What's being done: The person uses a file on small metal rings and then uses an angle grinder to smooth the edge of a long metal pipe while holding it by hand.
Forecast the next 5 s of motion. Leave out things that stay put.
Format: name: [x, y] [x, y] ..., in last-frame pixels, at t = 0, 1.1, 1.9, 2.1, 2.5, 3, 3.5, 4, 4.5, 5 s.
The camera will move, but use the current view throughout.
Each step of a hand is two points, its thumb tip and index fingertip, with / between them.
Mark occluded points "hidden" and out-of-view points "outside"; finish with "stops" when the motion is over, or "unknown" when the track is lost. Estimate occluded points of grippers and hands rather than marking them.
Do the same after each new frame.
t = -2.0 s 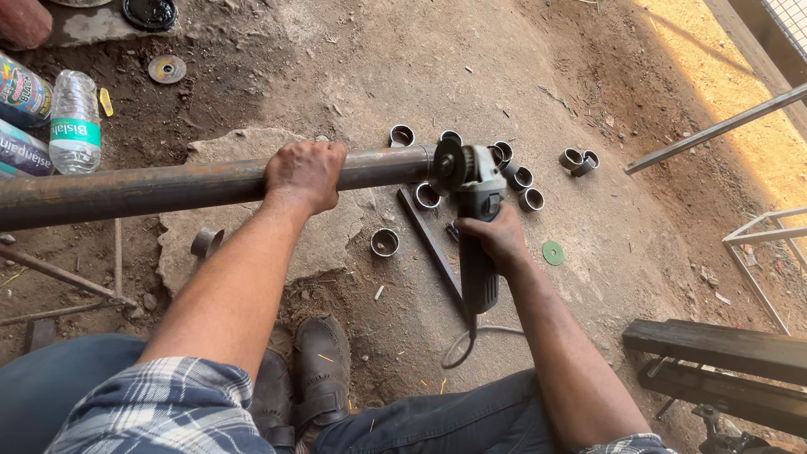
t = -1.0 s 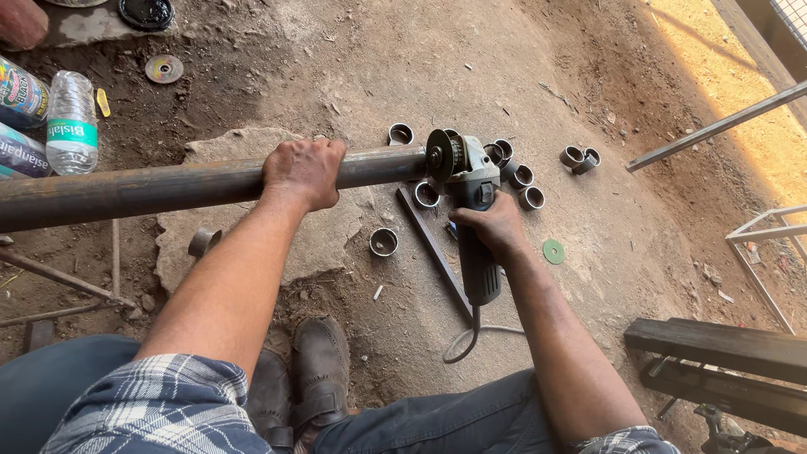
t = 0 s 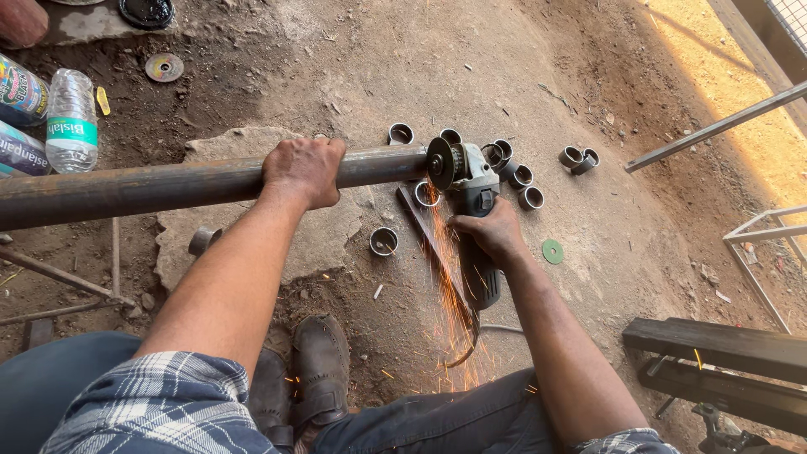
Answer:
left hand: [325, 184]/[328, 161] [324, 185]/[330, 160] [324, 184]/[328, 161] [324, 184]/[329, 160] [324, 184]/[329, 160] [331, 204]/[332, 174] [320, 174]/[323, 166] [322, 180]/[323, 163] stops

